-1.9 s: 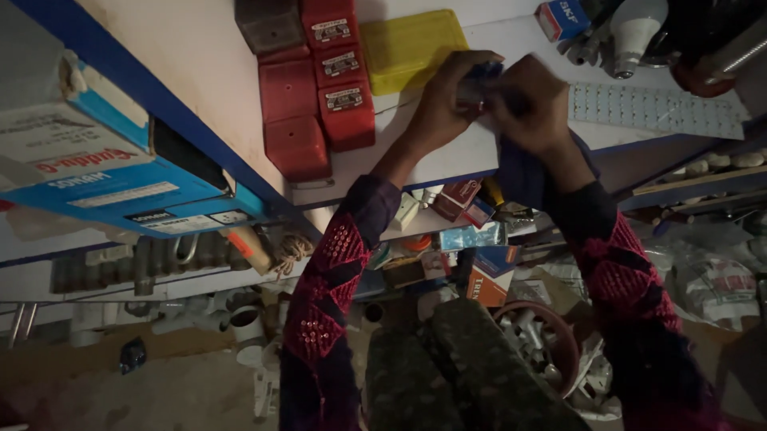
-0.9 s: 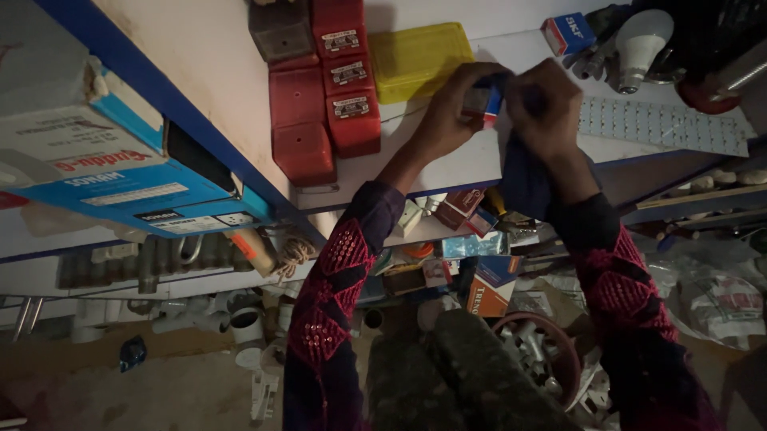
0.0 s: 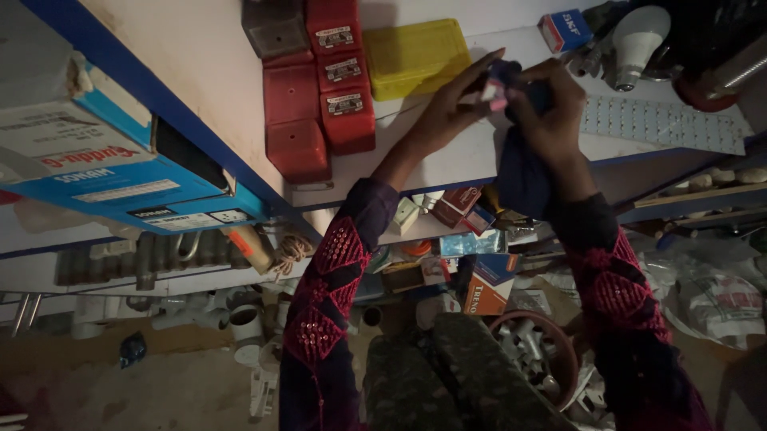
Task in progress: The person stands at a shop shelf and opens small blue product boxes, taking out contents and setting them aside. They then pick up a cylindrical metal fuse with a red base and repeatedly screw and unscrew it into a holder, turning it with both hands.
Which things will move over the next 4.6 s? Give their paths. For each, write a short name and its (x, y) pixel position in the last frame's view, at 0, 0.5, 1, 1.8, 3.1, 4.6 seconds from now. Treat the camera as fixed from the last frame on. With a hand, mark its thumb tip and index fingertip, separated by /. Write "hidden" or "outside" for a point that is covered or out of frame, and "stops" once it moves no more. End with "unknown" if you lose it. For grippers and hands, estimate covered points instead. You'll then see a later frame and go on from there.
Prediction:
small blue SKF box: (494, 90) (480, 93) (483, 82) (486, 83) (484, 88) (483, 78)
left hand: (497, 110)/(497, 51) (471, 76)/(491, 71) (465, 68)/(499, 72) (477, 78)/(486, 68) (474, 92)/(488, 61) (476, 91)/(485, 56)
right hand: (514, 92)/(526, 78) (502, 89)/(508, 79) (474, 130)/(475, 100) (484, 118)/(482, 105) (495, 109)/(504, 92) (495, 104)/(489, 86)

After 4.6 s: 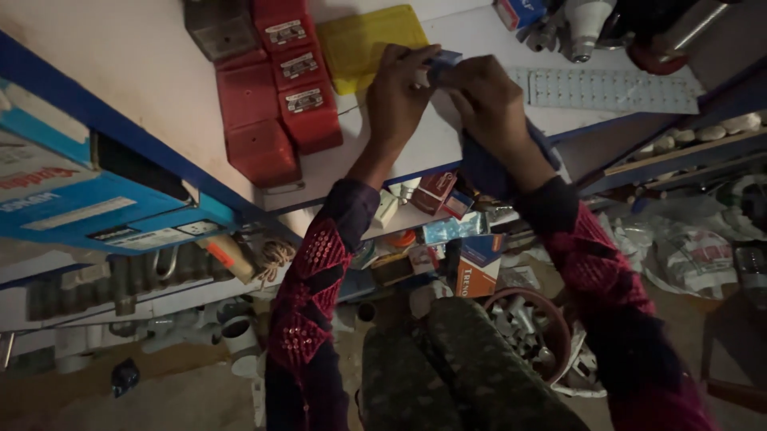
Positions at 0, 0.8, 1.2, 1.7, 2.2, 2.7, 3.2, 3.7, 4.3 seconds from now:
left hand: (433, 81)/(437, 45) (444, 80)/(437, 49) (446, 75)/(434, 51) (415, 51)/(451, 39) (420, 49)/(456, 42) (417, 51)/(441, 49) (420, 52)/(437, 45) (420, 48)/(446, 52) (420, 54)/(447, 49)
right hand: (453, 93)/(444, 75) (466, 82)/(463, 68) (466, 85)/(463, 67) (454, 88)/(456, 62) (461, 76)/(464, 57) (446, 95)/(440, 78) (445, 101)/(438, 83) (464, 78)/(467, 59) (460, 84)/(457, 65)

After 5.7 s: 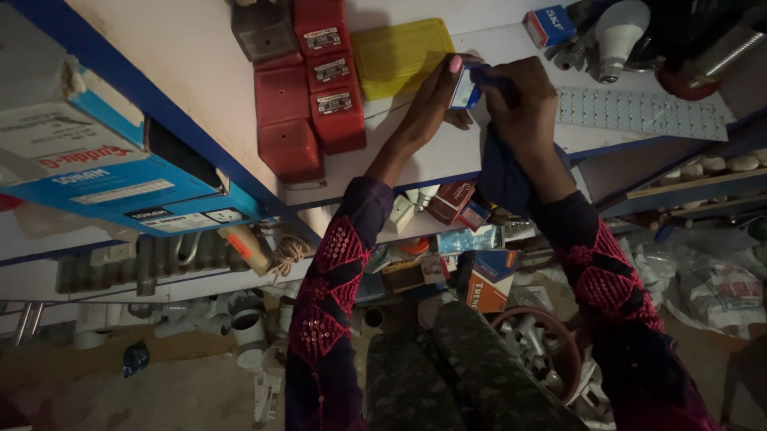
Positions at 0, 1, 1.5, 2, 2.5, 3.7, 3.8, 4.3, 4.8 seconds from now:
small blue SKF box: (467, 86) (464, 84) (454, 89) (451, 89) (454, 89) (466, 74) (461, 84) (462, 84) (458, 101)
left hand: (452, 61)/(479, 61) (447, 60)/(457, 50) (442, 59)/(456, 67) (442, 60)/(455, 69) (445, 57)/(457, 69) (453, 109)/(474, 54) (457, 108)/(480, 54) (469, 113)/(480, 57) (467, 125)/(471, 72)
right hand: (488, 89)/(493, 71) (489, 92)/(488, 77) (473, 122)/(474, 108) (483, 95)/(491, 79) (482, 103)/(484, 90) (473, 106)/(469, 90) (486, 81)/(493, 66) (476, 93)/(477, 77) (472, 107)/(470, 87)

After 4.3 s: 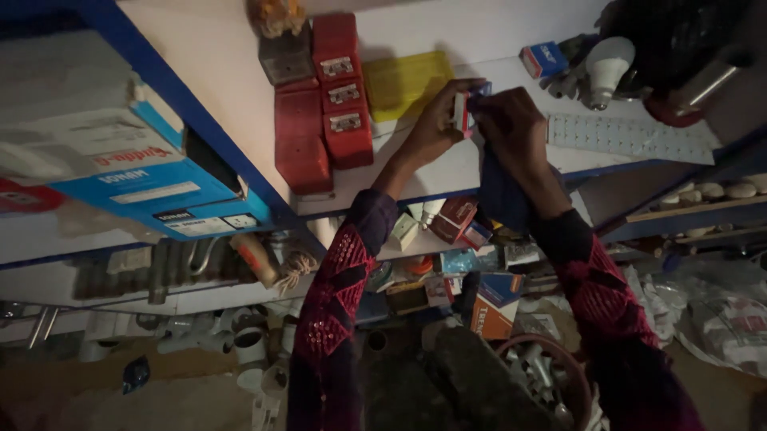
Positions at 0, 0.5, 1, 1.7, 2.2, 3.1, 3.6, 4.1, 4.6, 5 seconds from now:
small blue SKF box: (467, 109) (463, 124) (461, 110) (455, 99) (452, 93) (455, 96) (456, 99) (459, 99) (455, 95) (459, 101)
dark blue cloth: (503, 189) (501, 201) (501, 190) (492, 181) (488, 177) (491, 177) (492, 177) (495, 174) (493, 173) (496, 179)
left hand: (474, 135)/(483, 85) (472, 147)/(476, 98) (471, 134)/(476, 84) (464, 126)/(469, 80) (459, 119)/(466, 71) (461, 125)/(472, 76) stops
right hand: (481, 117)/(480, 102) (477, 129)/(474, 111) (478, 118)/(478, 99) (472, 113)/(469, 92) (470, 103)/(469, 82) (470, 104)/(473, 87) (473, 104)/(475, 85) (477, 104)/(479, 82) (464, 112)/(470, 97) (474, 108)/(471, 96)

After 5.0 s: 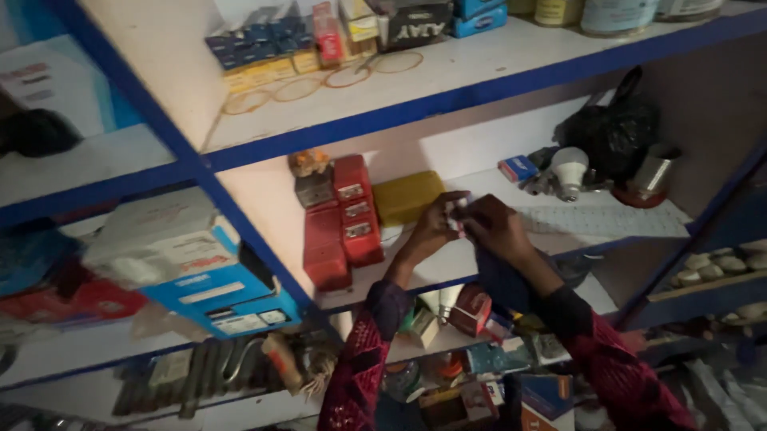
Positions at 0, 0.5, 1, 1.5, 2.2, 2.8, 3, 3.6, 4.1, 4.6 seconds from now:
left hand: (465, 236)/(466, 196) (458, 230)/(457, 194) (452, 219)/(454, 200) (444, 222)/(458, 196) (445, 219)/(457, 196) (448, 222)/(455, 207) (446, 223)/(462, 193) (453, 221)/(464, 196) (450, 225)/(463, 198) (455, 222)/(453, 191)
right hand: (467, 220)/(463, 211) (470, 218)/(471, 208) (478, 210)/(479, 198) (473, 215)/(468, 205) (479, 207)/(478, 194) (469, 217)/(469, 206) (466, 221)/(463, 209) (471, 223)/(469, 209) (477, 217)/(478, 207) (461, 211)/(457, 202)

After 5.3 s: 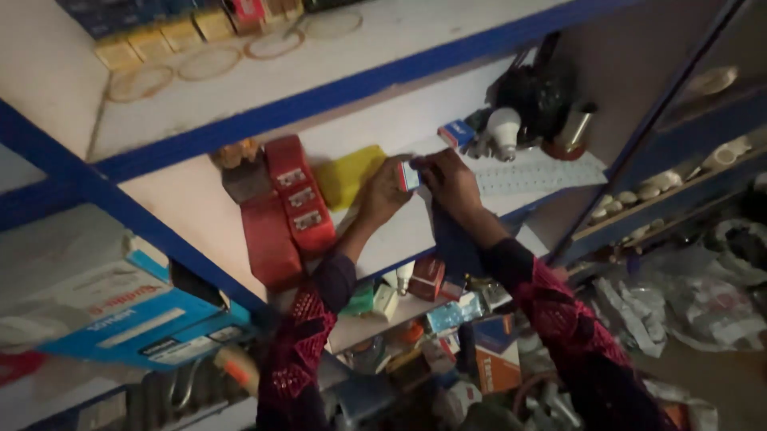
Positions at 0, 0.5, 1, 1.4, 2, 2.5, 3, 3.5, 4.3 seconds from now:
left hand: (417, 191)/(410, 157) (418, 189)/(416, 153) (417, 188)/(405, 154) (415, 183)/(400, 153) (421, 189)/(410, 147) (418, 184)/(422, 155) (424, 190)/(426, 154) (403, 169)/(423, 174) (387, 157)/(420, 163)
right hand: (424, 171)/(421, 161) (422, 179)/(412, 167) (422, 185)/(411, 174) (433, 168)/(427, 157) (438, 170)/(434, 160) (438, 178)/(428, 171) (440, 177)/(431, 167) (433, 179)/(426, 166) (427, 178)/(419, 166)

